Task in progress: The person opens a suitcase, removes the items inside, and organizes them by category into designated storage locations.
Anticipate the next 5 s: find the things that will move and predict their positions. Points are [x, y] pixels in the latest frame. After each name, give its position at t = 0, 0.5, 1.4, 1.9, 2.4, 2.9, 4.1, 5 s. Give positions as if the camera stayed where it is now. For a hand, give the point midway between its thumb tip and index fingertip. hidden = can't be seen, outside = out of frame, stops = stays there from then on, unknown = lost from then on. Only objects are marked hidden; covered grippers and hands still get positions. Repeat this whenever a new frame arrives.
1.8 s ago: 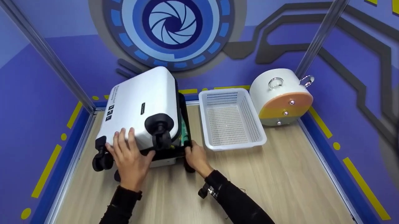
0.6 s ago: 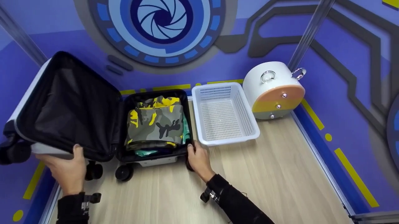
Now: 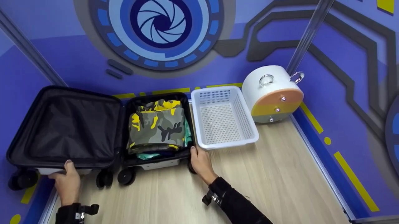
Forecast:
white hard-shell suitcase: [118, 134] [122, 136] [122, 138] stops
white plastic basket: [223, 118] [223, 118] [223, 118] [222, 119] [224, 127] stops
left hand: [61, 170] [73, 170] [178, 159] [183, 163] [184, 170] [178, 166] [138, 133] [138, 126]
right hand: [195, 152] [196, 152] [214, 145] [213, 149] [215, 159] [214, 149] [184, 131] [184, 122]

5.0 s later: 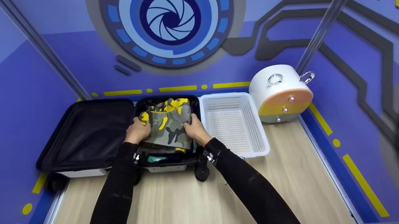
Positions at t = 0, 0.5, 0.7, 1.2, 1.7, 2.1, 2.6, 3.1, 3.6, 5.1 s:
folded camouflage garment: [166, 124] [173, 123] [181, 121] [208, 117] [226, 119] [229, 124] [232, 126] stops
left hand: [145, 123] [152, 119] [159, 116] [191, 117] [212, 123] [216, 127] [202, 123] [164, 121] [156, 129] [153, 131]
right hand: [190, 120] [198, 118] [205, 116] [233, 110] [249, 111] [250, 115] [231, 120] [196, 124] [190, 127] [188, 128]

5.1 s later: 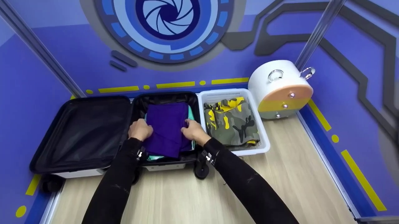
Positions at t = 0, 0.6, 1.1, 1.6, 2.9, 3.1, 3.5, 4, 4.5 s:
folded purple garment: [167, 129] [168, 129] [171, 128] [182, 123] [229, 123] stops
folded green tie-dye garment: [190, 116] [190, 116] [190, 116] [190, 116] [190, 116] [190, 116] [171, 132] stops
left hand: [151, 128] [158, 122] [163, 114] [174, 109] [209, 122] [193, 116] [155, 119] [149, 128] [149, 127]
right hand: [187, 126] [188, 124] [185, 124] [195, 116] [240, 113] [229, 112] [192, 120] [185, 126] [186, 122]

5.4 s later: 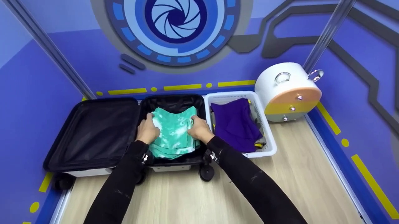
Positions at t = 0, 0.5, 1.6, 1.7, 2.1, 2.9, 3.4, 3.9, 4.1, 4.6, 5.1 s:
white plastic basket: [240, 126] [240, 126] [240, 126] [240, 126] [240, 126] [242, 124] [239, 125] [237, 120] [235, 115] [233, 109] [233, 107]
folded green tie-dye garment: [173, 132] [176, 127] [237, 113] [238, 114] [238, 121] [231, 111] stops
left hand: [157, 122] [161, 118] [215, 115] [216, 117] [218, 129] [198, 160] [196, 166] stops
right hand: [193, 126] [196, 122] [253, 104] [255, 106] [257, 117] [236, 148] [232, 161] [231, 151] [229, 146] [228, 138] [227, 136]

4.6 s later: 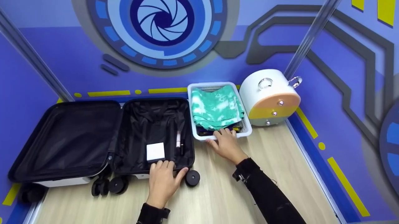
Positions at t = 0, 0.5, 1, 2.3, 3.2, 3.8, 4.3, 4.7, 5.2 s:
round white organizer with colored drawers: [270, 98] [270, 98] [270, 98] [268, 103] [282, 126] [277, 148] [270, 156] [270, 157] [265, 159]
right hand: [214, 142] [213, 140] [222, 128] [269, 91] [274, 110] [272, 120] [265, 124] [263, 124] [256, 123]

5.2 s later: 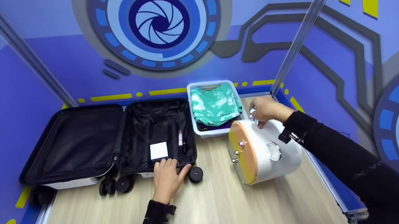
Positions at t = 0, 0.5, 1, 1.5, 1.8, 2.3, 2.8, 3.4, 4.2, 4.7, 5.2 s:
left hand: [186, 168] [186, 168] [186, 168] [186, 168] [189, 164] [236, 151] [238, 146] [231, 147] [219, 148] [191, 131] [181, 136]
right hand: [255, 117] [252, 117] [247, 117] [247, 116] [246, 117] [246, 121] [243, 115] stops

